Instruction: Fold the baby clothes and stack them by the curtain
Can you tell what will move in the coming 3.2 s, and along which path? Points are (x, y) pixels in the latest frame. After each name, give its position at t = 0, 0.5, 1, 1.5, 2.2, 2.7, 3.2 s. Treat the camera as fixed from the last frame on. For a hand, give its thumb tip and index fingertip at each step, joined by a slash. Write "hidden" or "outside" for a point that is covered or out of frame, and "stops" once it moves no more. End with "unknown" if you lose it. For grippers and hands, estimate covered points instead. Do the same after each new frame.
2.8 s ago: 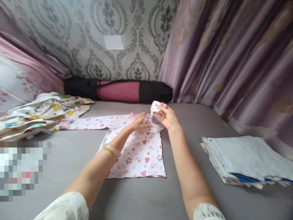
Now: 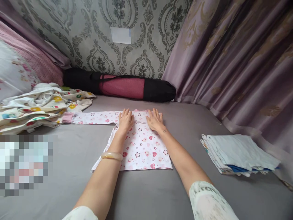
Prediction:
left hand: (132, 116)/(134, 112) (136, 120)/(135, 115) (122, 113)/(121, 106) (122, 114)/(120, 108) (131, 120)/(134, 117) (132, 119)/(134, 120) (131, 119)/(133, 120)
right hand: (147, 117)/(149, 111) (139, 119)/(141, 114) (128, 117)/(128, 111) (125, 119)/(126, 113) (138, 117)/(144, 112) (150, 116)/(156, 113) (154, 118)/(157, 113)

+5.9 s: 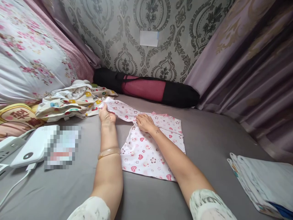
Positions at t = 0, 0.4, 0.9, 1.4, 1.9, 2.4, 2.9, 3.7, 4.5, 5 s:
left hand: (107, 101)/(106, 98) (114, 96)/(112, 91) (138, 98)/(138, 92) (161, 115)/(161, 117) (135, 115)/(139, 110) (140, 120)/(139, 117) (138, 119)/(137, 118) (144, 115)/(142, 110) (152, 120)/(150, 115) (150, 119)/(147, 114)
right hand: (137, 119)/(134, 119) (134, 119)/(133, 115) (154, 112)/(150, 111) (176, 115)/(165, 115) (168, 120)/(171, 113) (174, 122)/(176, 116) unknown

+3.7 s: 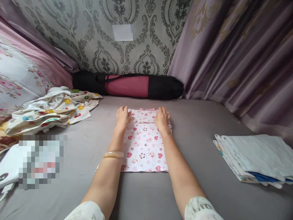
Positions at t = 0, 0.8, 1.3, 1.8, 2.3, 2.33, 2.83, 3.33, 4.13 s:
left hand: (130, 112)/(129, 108) (139, 116)/(138, 111) (138, 116)/(135, 111) (135, 115)/(131, 111) (135, 116)/(132, 111) (136, 116)/(132, 111) (133, 125)/(131, 117) (119, 151)/(123, 139) (119, 164)/(118, 166)
right hand: (159, 115)/(158, 109) (144, 118)/(145, 113) (148, 117)/(152, 112) (156, 116)/(160, 112) (156, 117)/(159, 112) (155, 116)/(159, 112) (158, 132)/(159, 123) (166, 165)/(162, 150) (178, 171)/(167, 167)

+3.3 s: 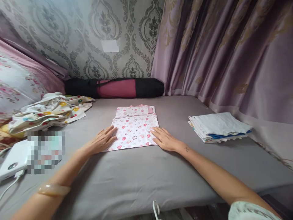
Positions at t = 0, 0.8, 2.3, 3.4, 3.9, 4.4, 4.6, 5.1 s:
pink patterned baby shirt: (135, 128) (136, 127) (135, 137) (137, 122) stops
left hand: (115, 138)/(117, 130) (117, 144)/(116, 147) (97, 159)/(110, 154) (114, 115)/(115, 115) (115, 117)/(115, 114) (116, 115)/(114, 115) (116, 114)/(113, 117) (117, 131)/(111, 134)
right hand: (153, 139)/(150, 132) (162, 143)/(155, 142) (170, 148)/(160, 151) (156, 113)/(156, 114) (157, 114)/(156, 113) (156, 113)/(157, 114) (157, 111)/(157, 115) (158, 124)/(161, 129)

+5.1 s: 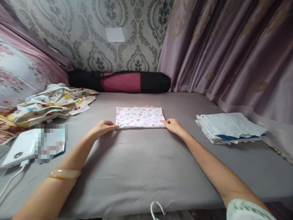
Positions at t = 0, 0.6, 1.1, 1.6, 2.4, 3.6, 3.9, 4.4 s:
left hand: (121, 126)/(115, 129) (119, 124)/(115, 125) (139, 116)/(139, 110) (140, 116)/(139, 111) (130, 113)/(126, 110) (144, 123)/(141, 114) (139, 115)/(138, 108) (140, 115)/(140, 110)
right hand: (163, 121)/(166, 126) (164, 122)/(167, 121) (141, 116)/(139, 109) (142, 117)/(141, 111) (153, 113)/(156, 109) (154, 113)/(157, 109) (145, 113)/(145, 108) (143, 115)/(142, 110)

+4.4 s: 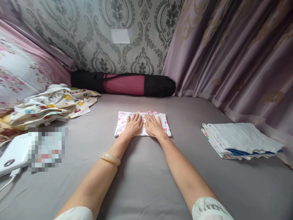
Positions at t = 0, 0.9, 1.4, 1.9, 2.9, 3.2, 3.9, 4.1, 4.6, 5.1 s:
left hand: (142, 121)/(142, 116) (142, 121)/(142, 116) (140, 120)/(139, 114) (137, 119)/(134, 114) (131, 118)/(127, 115) (128, 116)/(126, 114) (120, 112)/(124, 115) (119, 111)/(122, 115) (117, 110)/(122, 113) (112, 110)/(117, 111)
right hand: (146, 121)/(145, 116) (144, 121)/(144, 115) (146, 120)/(147, 114) (150, 119)/(152, 113) (157, 119)/(161, 114) (153, 118)/(155, 112) (137, 122)/(140, 115) (136, 121)/(139, 115) (129, 120)/(132, 115) (123, 120)/(126, 114)

